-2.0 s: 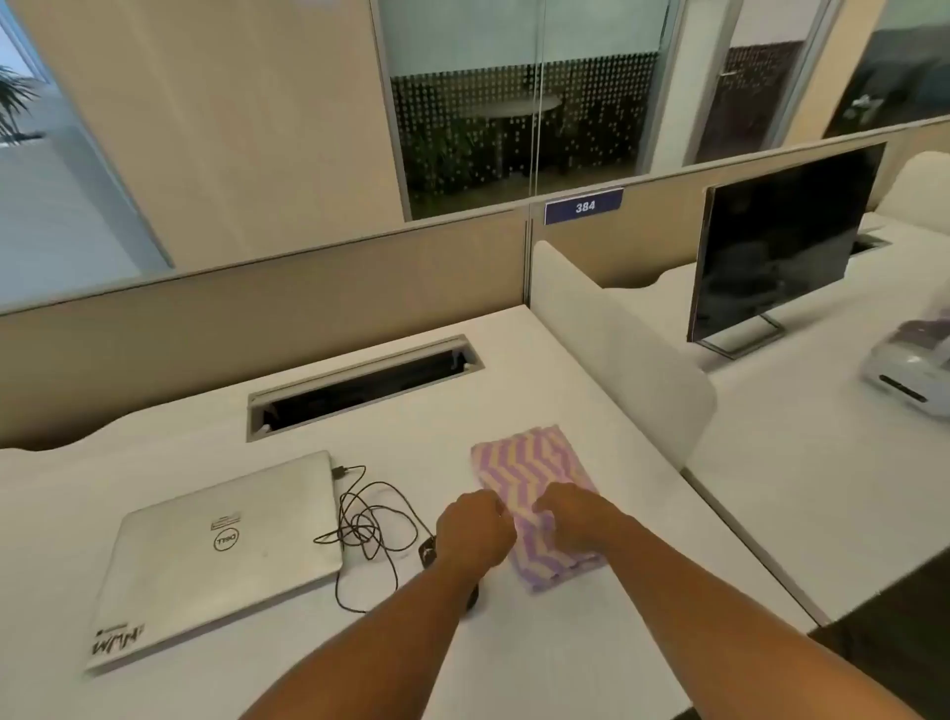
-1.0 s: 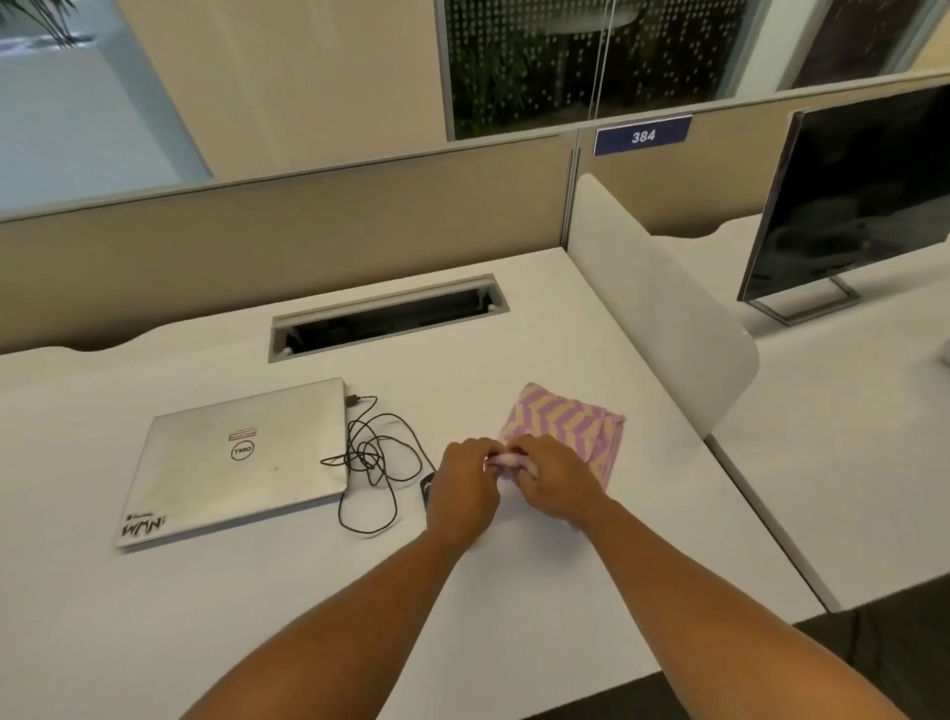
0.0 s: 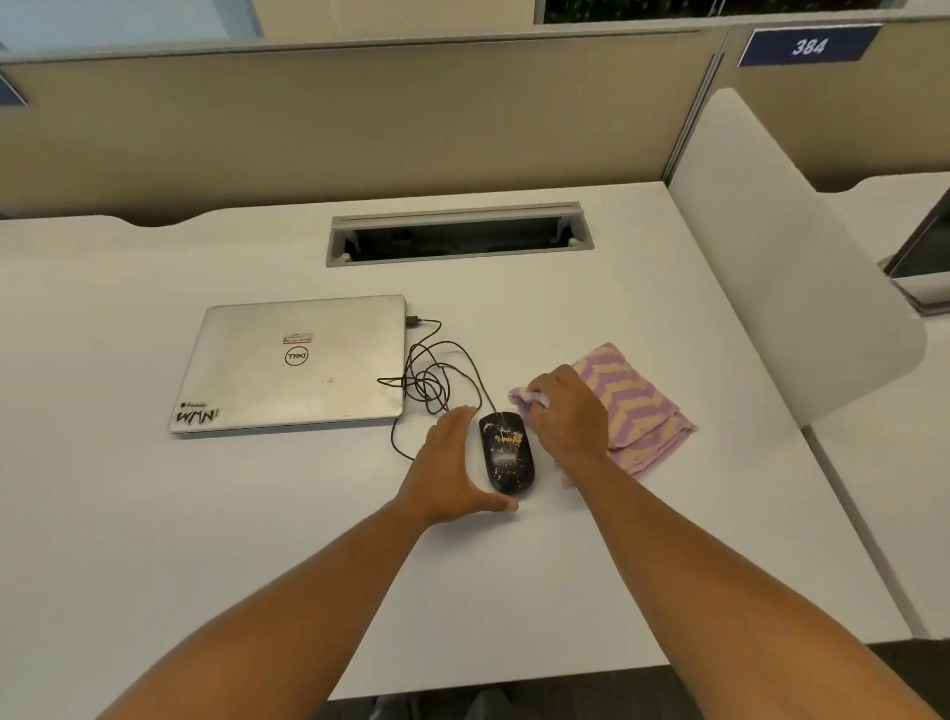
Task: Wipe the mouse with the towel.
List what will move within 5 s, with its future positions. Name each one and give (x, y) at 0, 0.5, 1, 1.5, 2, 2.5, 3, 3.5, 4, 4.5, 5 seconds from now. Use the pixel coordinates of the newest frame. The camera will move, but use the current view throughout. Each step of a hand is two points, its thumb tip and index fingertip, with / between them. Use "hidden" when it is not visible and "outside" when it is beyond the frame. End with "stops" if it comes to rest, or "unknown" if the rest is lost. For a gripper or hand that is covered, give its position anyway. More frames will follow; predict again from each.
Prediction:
pink and yellow zigzag towel: (615, 413) (604, 420) (601, 417) (595, 426) (594, 426) (608, 435) (612, 441) (606, 440) (595, 447) stops
black wired mouse: (506, 451) (501, 452) (501, 448) (496, 452) (498, 456) (513, 473) (518, 481) stops
left hand: (520, 504)/(474, 406) (516, 497)/(485, 412) (515, 497)/(482, 414) (518, 495)/(487, 413) (524, 494)/(488, 419) (537, 514)/(493, 424) (543, 521)/(497, 428) stops
right hand: (529, 398)/(534, 399) (515, 418)/(498, 409) (521, 405)/(504, 401) (507, 420)/(492, 412) (512, 418)/(495, 414) (516, 434)/(502, 429) (518, 448)/(507, 444) (518, 451)/(510, 441) (522, 446)/(506, 461) (529, 440)/(508, 448) (533, 433)/(516, 444)

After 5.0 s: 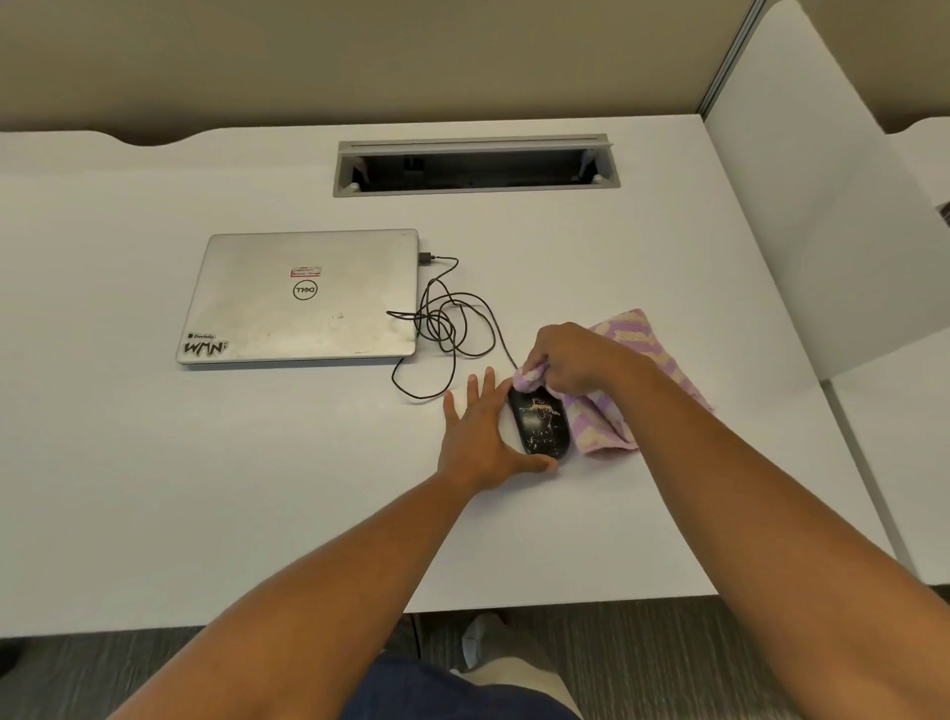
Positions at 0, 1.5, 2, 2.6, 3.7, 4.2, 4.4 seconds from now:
pink and yellow zigzag towel: (615, 386) (627, 403) (630, 404) (624, 417) (619, 418) (618, 407) (617, 423)
right hand: (551, 376)/(533, 387) (583, 377)/(579, 381) (558, 380)/(559, 377) (550, 404)/(540, 398) (530, 427)/(521, 426) (553, 384)/(531, 402) (562, 411)/(536, 415)

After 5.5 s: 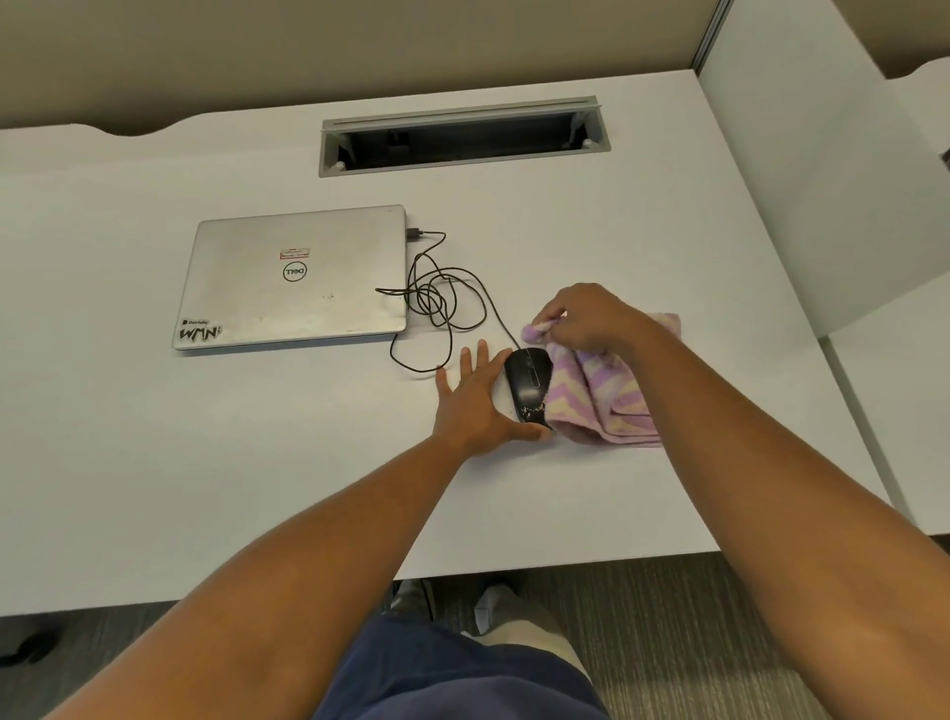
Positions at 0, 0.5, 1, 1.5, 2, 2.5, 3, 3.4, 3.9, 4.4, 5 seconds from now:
pink and yellow zigzag towel: (606, 383) (607, 381) (611, 385) (620, 391) (620, 394) (629, 397) (630, 402) (631, 405) (619, 400) (616, 401) (626, 395)
right hand: (532, 335)/(529, 332) (533, 352)/(532, 348) (536, 367)/(531, 360) (557, 375)/(537, 369) (557, 378)/(541, 368) (561, 380)/(549, 371) (564, 382)/(548, 375) (562, 382)/(546, 380) (549, 370)/(533, 372) (529, 385)/(522, 388) (542, 405)/(534, 401)

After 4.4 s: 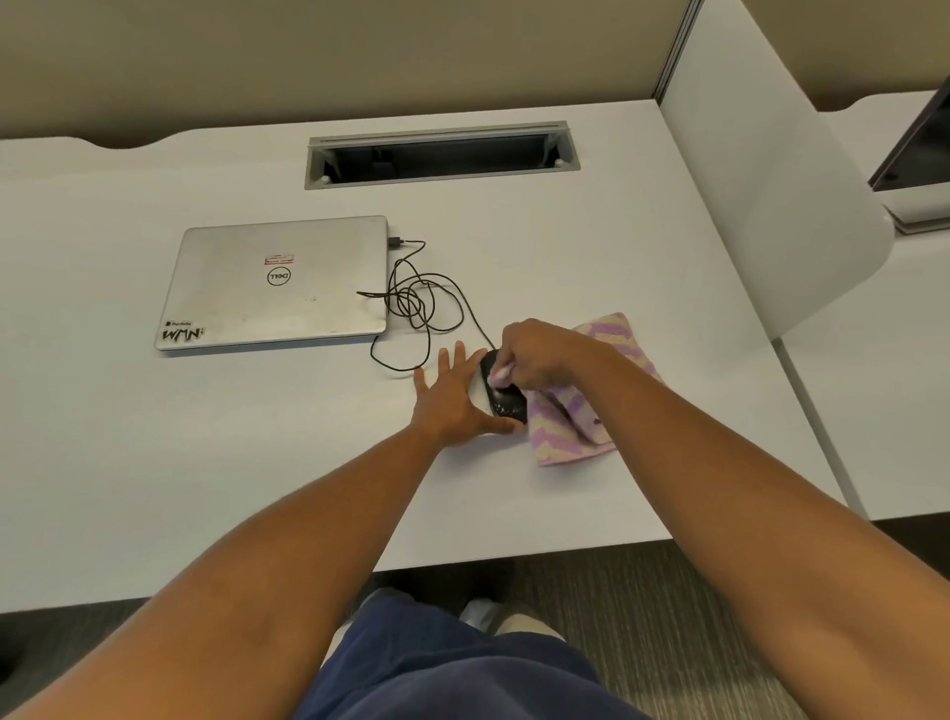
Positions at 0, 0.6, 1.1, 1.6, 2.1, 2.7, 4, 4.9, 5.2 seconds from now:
pink and yellow zigzag towel: (583, 395) (592, 389) (596, 388) (595, 390) (597, 404) (596, 408) (603, 392) (585, 374) (589, 377)
left hand: (519, 427)/(481, 347) (518, 427)/(481, 347) (510, 403)/(481, 347) (494, 385)/(481, 347) (495, 384)/(482, 349) (497, 384)/(480, 348) (527, 430)/(487, 348) (523, 435)/(492, 349) (521, 436)/(485, 346)
right hand: (502, 380)/(495, 384) (514, 400)/(507, 397) (513, 391)/(504, 385) (529, 389)/(514, 389) (508, 413)/(493, 410) (511, 414)/(512, 418) (522, 366)/(520, 360) (506, 371)/(490, 370) (509, 372)/(495, 360)

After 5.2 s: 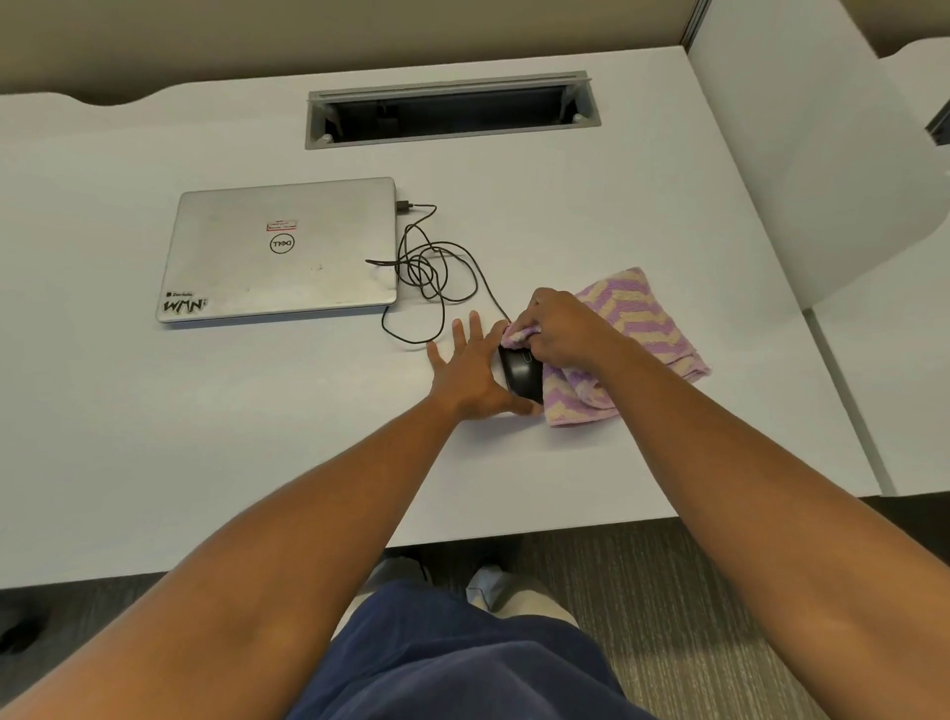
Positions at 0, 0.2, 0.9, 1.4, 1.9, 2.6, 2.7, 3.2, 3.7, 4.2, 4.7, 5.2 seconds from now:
pink and yellow zigzag towel: (612, 349) (611, 350) (625, 352) (615, 360) (608, 368) (604, 353) (601, 359) (597, 354) (601, 350) (611, 349) (611, 353) (613, 357)
right hand: (527, 344)/(512, 331) (522, 343)/(515, 327) (555, 388)/(538, 387) (520, 347)/(511, 342) (519, 365)/(515, 355) (515, 330)/(509, 334) (511, 349)/(507, 348) (511, 345)/(504, 344) (531, 334)/(519, 329) (542, 319)/(531, 314) (530, 331)/(517, 329) (537, 353)/(526, 348)

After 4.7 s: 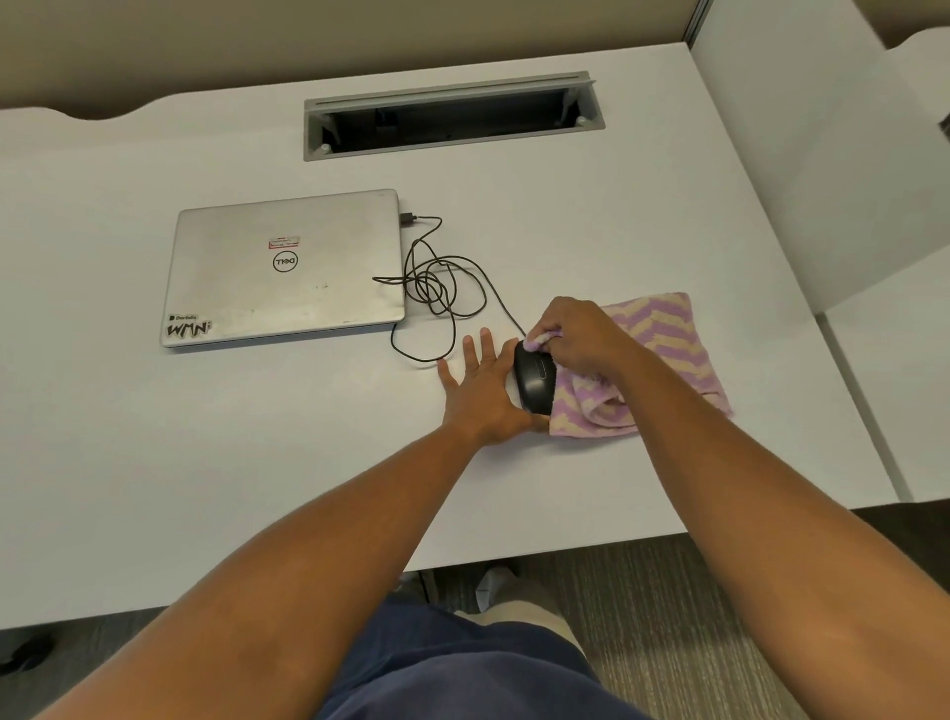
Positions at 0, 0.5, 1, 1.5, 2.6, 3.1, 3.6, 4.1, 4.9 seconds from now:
right hand: (543, 347)/(529, 345) (551, 370)/(539, 365) (547, 373)/(539, 367) (557, 362)/(546, 359) (524, 355)/(525, 353) (533, 368)/(533, 364) (527, 343)/(538, 344) (525, 337)/(526, 339) (526, 336)/(524, 336)

